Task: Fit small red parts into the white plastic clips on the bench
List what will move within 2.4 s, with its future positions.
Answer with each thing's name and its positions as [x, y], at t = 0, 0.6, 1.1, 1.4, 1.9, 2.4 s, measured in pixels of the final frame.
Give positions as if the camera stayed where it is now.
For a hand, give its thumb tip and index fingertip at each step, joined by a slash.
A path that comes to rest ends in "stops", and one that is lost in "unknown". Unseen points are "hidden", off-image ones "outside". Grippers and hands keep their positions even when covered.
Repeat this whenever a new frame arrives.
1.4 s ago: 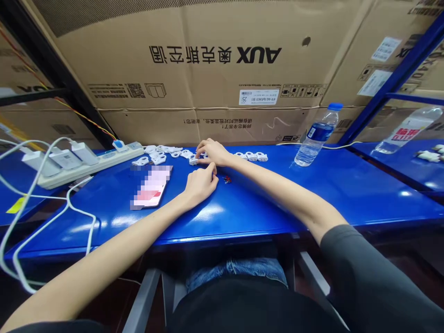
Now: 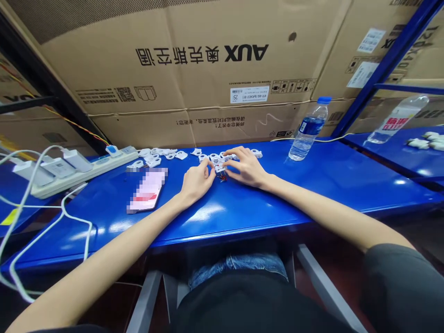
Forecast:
white plastic clip: [203, 157] [203, 157] [203, 157] [203, 157] [190, 161] [190, 161]
left hand: [213, 170]/[213, 170] [218, 175]/[218, 176] [217, 178]/[219, 177] [218, 182]/[218, 182] [219, 185]/[221, 186] [220, 185]/[222, 185]
right hand: [225, 169]/[224, 167] [229, 162]/[227, 160] [228, 161]/[226, 159] [212, 158]/[211, 156] [193, 162]/[194, 161] [195, 160]/[195, 158]

